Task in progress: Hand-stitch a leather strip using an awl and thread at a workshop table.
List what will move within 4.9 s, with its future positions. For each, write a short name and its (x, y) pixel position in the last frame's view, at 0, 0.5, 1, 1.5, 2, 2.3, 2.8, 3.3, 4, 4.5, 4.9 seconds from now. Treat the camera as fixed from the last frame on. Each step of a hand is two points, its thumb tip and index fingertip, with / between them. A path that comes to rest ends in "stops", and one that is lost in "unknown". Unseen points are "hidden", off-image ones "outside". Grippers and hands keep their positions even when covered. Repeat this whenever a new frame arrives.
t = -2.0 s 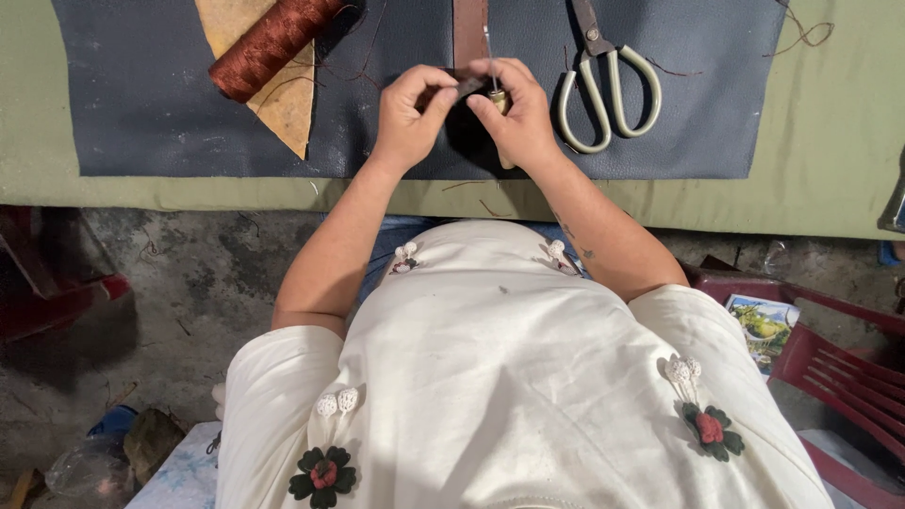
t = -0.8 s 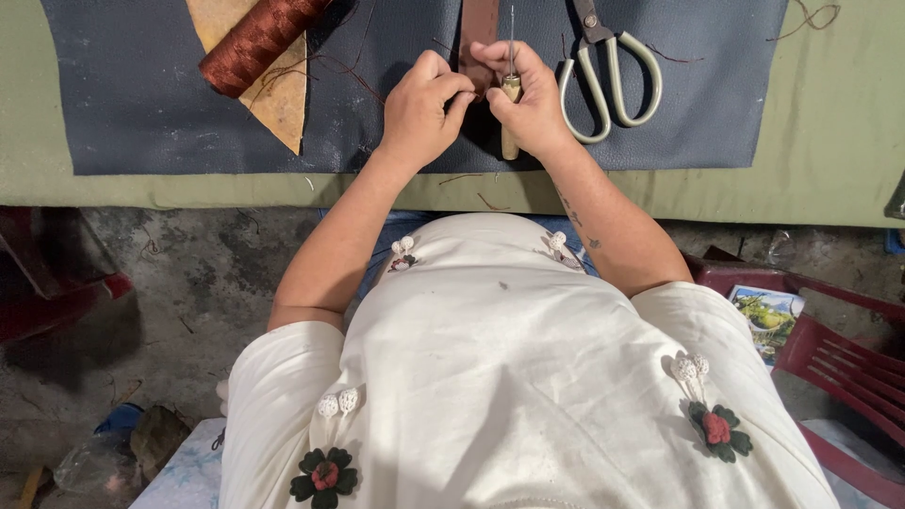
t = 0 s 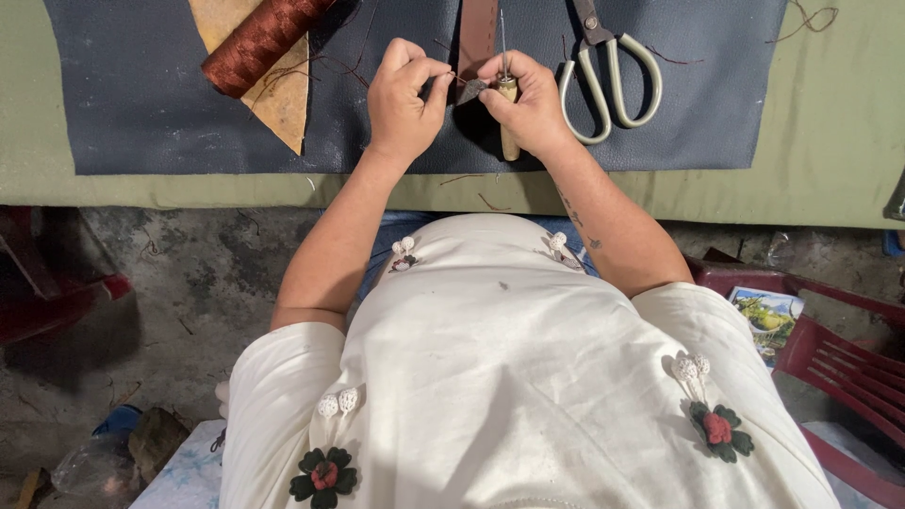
wooden-handled stitching awl: (506, 86) (509, 84) (471, 104) (469, 103) (469, 104) (469, 105) (471, 103) (472, 107) stops
brown leather strip: (477, 37) (481, 35) (478, 13) (478, 18) (479, 17) (478, 18) (479, 14) stops
left hand: (446, 72)/(446, 76) (479, 103)/(466, 86) (430, 52)/(434, 46) (433, 57)/(436, 45) (432, 58)/(435, 47) (432, 59)/(435, 47) (429, 50)/(433, 44) (431, 55)/(434, 53) (435, 61)/(437, 61) stops
right hand: (483, 90)/(483, 79) (490, 85)/(486, 72) (471, 120)/(465, 80) (471, 114)/(463, 79) (473, 113)/(463, 81) (474, 114)/(463, 81) (475, 113)/(461, 80) (472, 117)/(460, 85) (471, 110)/(449, 86) (465, 113)/(450, 86) (465, 116)/(453, 89)

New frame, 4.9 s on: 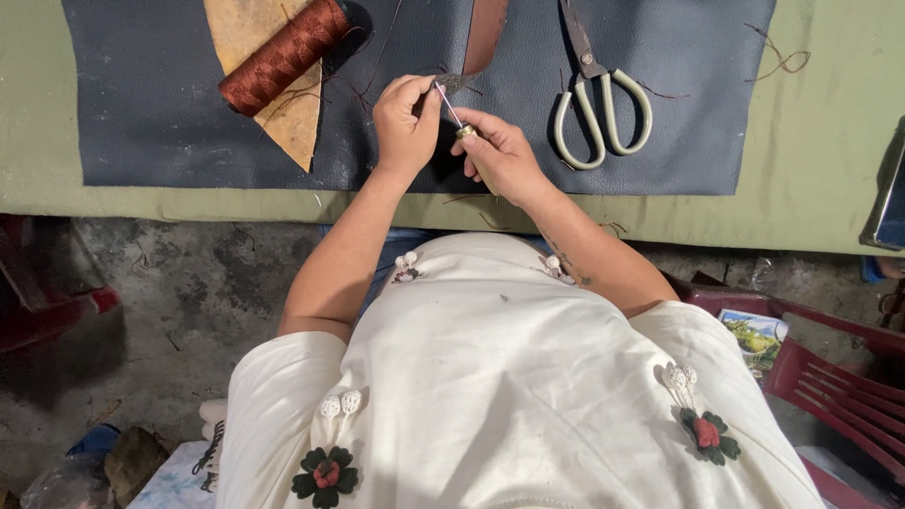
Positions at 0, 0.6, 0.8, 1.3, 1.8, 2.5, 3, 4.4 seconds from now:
thin brown thread strand: (361, 95) (361, 95) (361, 95) (361, 95) (361, 95) (361, 95) hidden (319, 100)
left hand: (436, 87)/(441, 86) (442, 94)/(439, 107) (444, 95)/(439, 108) (443, 94)/(441, 95) (436, 92)/(438, 101) (430, 85)/(436, 67) (429, 97)/(447, 89) (440, 70)/(448, 76)

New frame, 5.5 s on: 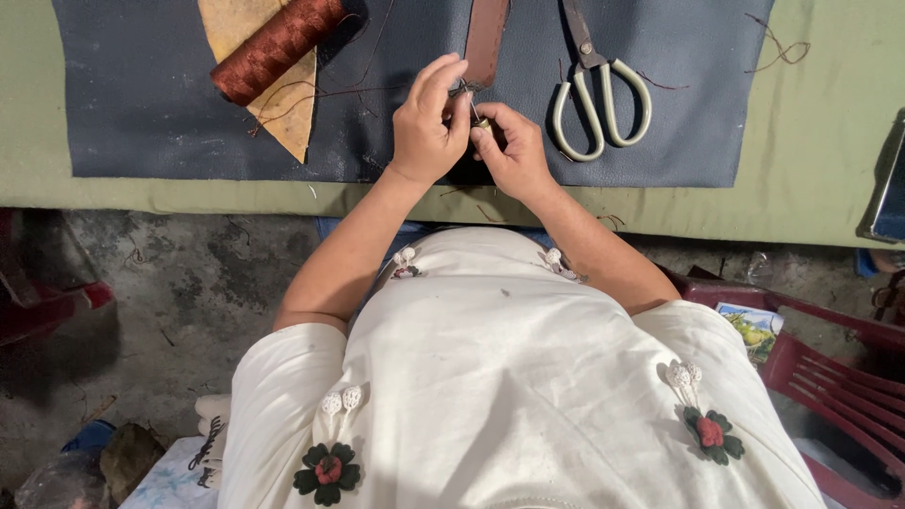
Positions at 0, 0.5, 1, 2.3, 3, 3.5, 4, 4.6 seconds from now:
wooden-handled stitching awl: (481, 126) (481, 127) (482, 127) (491, 134) stops
left hand: (462, 92)/(463, 64) (455, 94)/(458, 87) (459, 91)/(460, 92) (453, 97)/(461, 96) (476, 114)/(473, 105) (469, 107)/(471, 106) (471, 102)/(475, 105) (471, 109)/(479, 102)
right hand: (474, 128)/(471, 118) (473, 131)/(471, 118) (474, 132)/(474, 120) (485, 136)/(471, 118) stops

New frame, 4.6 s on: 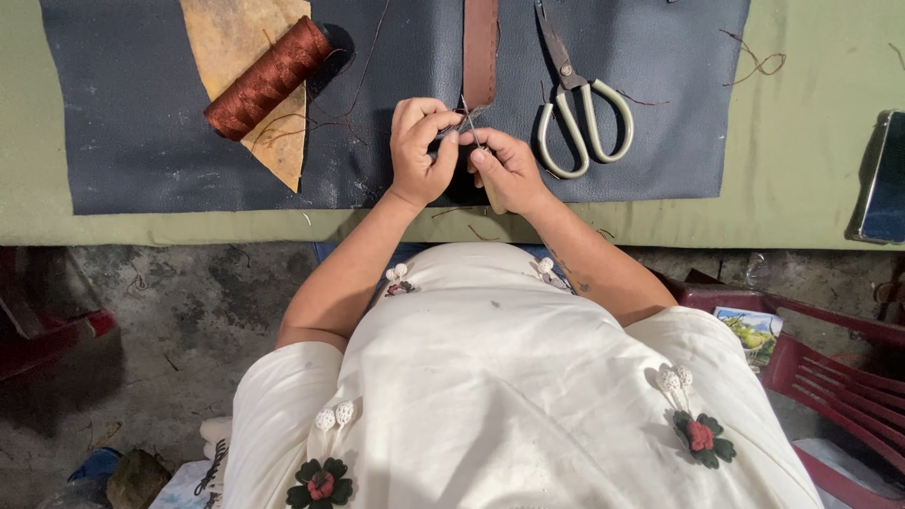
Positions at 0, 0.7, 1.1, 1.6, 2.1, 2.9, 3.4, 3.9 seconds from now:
wooden-handled stitching awl: (481, 153) (477, 153) (475, 150) (478, 152) (478, 147) (465, 148) (463, 157) (461, 135)
brown leather strip: (479, 68) (478, 70) (477, 72) (478, 73) (487, 60) (482, 48) (482, 28) (486, 45)
left hand: (454, 128)/(461, 121) (452, 122)/(452, 110) (454, 119)/(450, 95) (457, 120)/(464, 111) (457, 114)/(461, 113) (440, 108)/(445, 109) (402, 85)/(406, 87) (412, 78)/(413, 69)
right hand: (475, 153)/(460, 140) (470, 155)/(454, 140) (470, 155)/(454, 140) (470, 151)/(456, 139) (469, 148)/(456, 134) (456, 154)/(446, 115) (453, 162)/(445, 116) (454, 140)/(447, 103)

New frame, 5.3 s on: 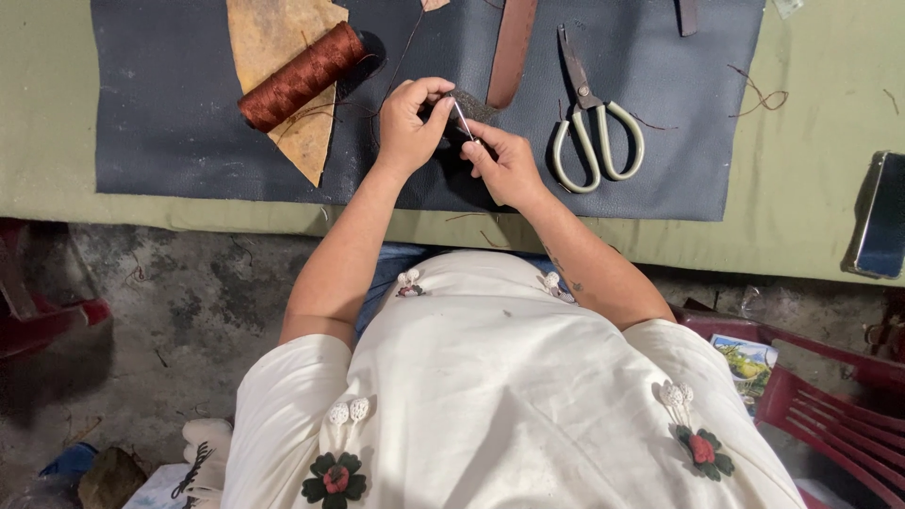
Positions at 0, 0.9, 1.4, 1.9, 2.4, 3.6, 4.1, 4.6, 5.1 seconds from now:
left hand: (447, 99)/(452, 89) (454, 109)/(458, 91) (453, 101)/(459, 103) (470, 118)/(477, 103) (464, 113)/(464, 103) (462, 107)/(462, 114) (462, 74)/(462, 90) (441, 102)/(441, 104) (471, 112)/(473, 82)

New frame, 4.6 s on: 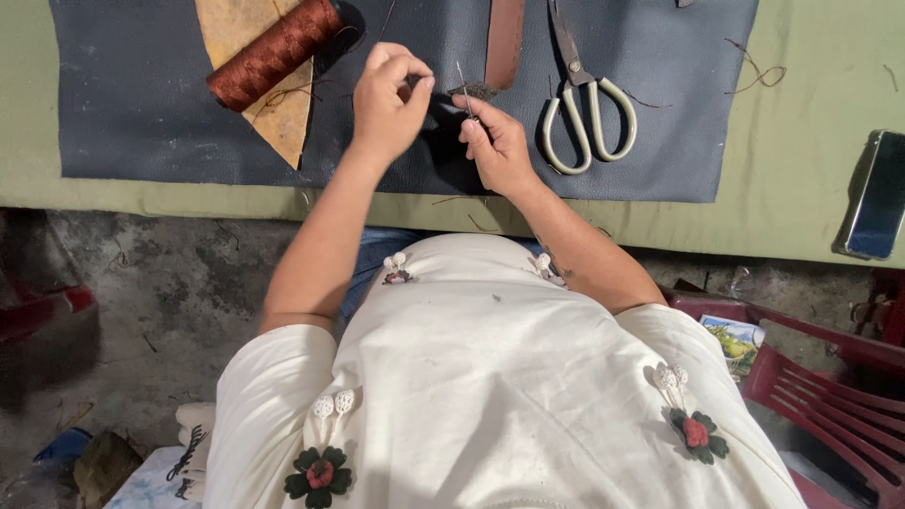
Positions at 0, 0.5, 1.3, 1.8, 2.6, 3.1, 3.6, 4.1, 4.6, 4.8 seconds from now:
thin brown thread strand: (339, 85) (353, 97) (356, 97) (358, 96) (356, 101) stops
left hand: (428, 80)/(429, 82) (460, 91)/(461, 58) (452, 88)/(463, 94) (461, 99)/(463, 92) (441, 96)/(451, 97) (476, 102)/(472, 101) (470, 95)/(454, 103) (472, 99)/(469, 82) (469, 98)/(472, 98) (470, 98)/(473, 100)
right hand: (468, 121)/(457, 99) (467, 125)/(456, 100) (481, 126)/(464, 106) (481, 130)/(465, 106) (480, 131)/(461, 111) (484, 127)/(467, 109) (483, 128)/(464, 110) (484, 126)/(464, 109) (483, 128)/(462, 116) (483, 129)/(463, 122)

